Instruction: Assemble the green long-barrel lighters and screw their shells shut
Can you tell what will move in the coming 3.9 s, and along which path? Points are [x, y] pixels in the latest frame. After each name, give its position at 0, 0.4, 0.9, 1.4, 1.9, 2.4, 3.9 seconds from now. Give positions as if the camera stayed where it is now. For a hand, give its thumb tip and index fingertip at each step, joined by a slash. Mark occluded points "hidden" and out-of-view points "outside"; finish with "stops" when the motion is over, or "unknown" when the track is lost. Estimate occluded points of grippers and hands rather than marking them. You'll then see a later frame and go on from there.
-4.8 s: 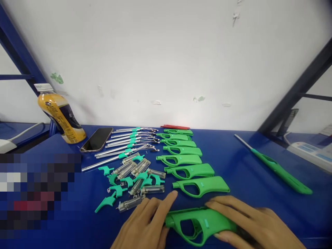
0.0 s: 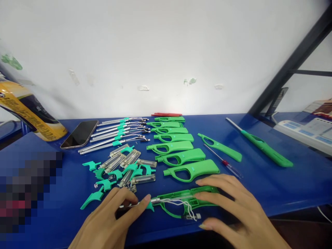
teal plastic trigger: [136, 172] [136, 172] [136, 172] [136, 171] hidden hidden [179, 202]
left hand: [127, 214]/[150, 197] [125, 214]/[149, 198] [125, 207]/[140, 189] [130, 169]/[127, 166] unknown
right hand: [200, 219]/[198, 198] [198, 204]/[192, 203] [196, 205]/[191, 203] stops

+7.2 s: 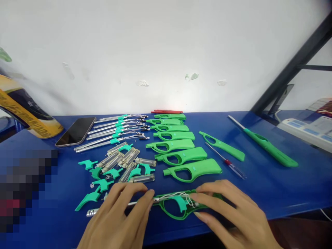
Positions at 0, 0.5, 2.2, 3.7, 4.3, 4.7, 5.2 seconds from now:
clear plastic gas tank: [143, 178] [143, 178] [137, 178] [176, 179] [173, 193] [170, 193] [170, 193]
left hand: [137, 203]/[152, 192] [130, 177]/[133, 170] [122, 193]/[131, 171] [125, 197]/[133, 189] [135, 194]/[145, 199] [136, 196]/[146, 203] [135, 200]/[145, 204]
right hand: [202, 208]/[194, 200] [207, 202]/[199, 200] [214, 185]/[187, 169] [179, 182]/[171, 171] [175, 200]/[172, 198] [175, 204]/[164, 183] [184, 201]/[162, 182]

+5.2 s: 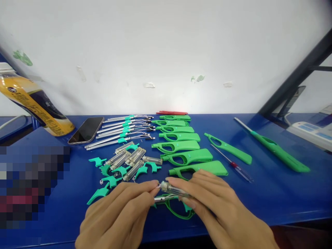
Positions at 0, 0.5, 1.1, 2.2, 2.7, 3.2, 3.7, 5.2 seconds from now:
metal barrel with teal collar and wires: [156, 200] [156, 200] [156, 200] [156, 200] [156, 200] [156, 200] [149, 200] [149, 200]
clear plastic gas tank: [177, 192] [178, 193] [181, 187] [173, 203] [177, 211] [204, 182] [219, 193] [206, 190]
right hand: [191, 199]/[170, 180] [192, 199]/[172, 179] [193, 194]/[174, 175] [189, 221]/[166, 194] [188, 227]/[167, 199] [193, 184]/[187, 180] [196, 194]/[196, 195] [199, 183]/[193, 188]

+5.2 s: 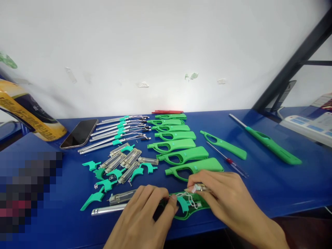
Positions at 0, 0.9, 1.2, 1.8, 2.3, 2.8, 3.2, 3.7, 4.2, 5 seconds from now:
metal barrel with teal collar and wires: [145, 203] [145, 204] [146, 204] [145, 208] stops
clear plastic gas tank: [202, 188] [199, 182] [198, 182] [196, 184] [192, 187] [191, 189] [214, 183] [223, 210] [220, 214] [213, 204]
left hand: [161, 209]/[175, 203] [159, 210]/[176, 202] [160, 211]/[175, 202] [164, 209]/[183, 200] [165, 212]/[184, 201] [171, 214]/[185, 199] [167, 215]/[184, 202] [162, 216]/[181, 203] [158, 217]/[173, 202] [166, 224]/[176, 200]
right hand: [195, 182]/[189, 187] [186, 179]/[187, 184] [186, 179]/[186, 182] [186, 181]/[186, 184] [186, 185]/[183, 187] [184, 187]/[185, 191] [197, 181]/[194, 183] [202, 204]/[197, 205] [207, 202]/[190, 201] [200, 194]/[194, 197]

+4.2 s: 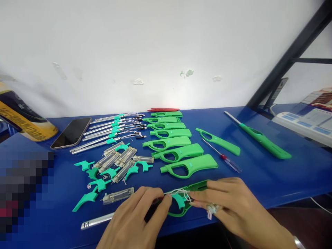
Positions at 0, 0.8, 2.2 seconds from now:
clear plastic gas tank: [214, 209] [207, 200] [197, 193]
left hand: [153, 215]/[168, 200] [161, 221]/[171, 197] [152, 211]/[173, 197]
right hand: [201, 198]/[185, 197] [195, 191]/[188, 193] [190, 182]/[183, 183]

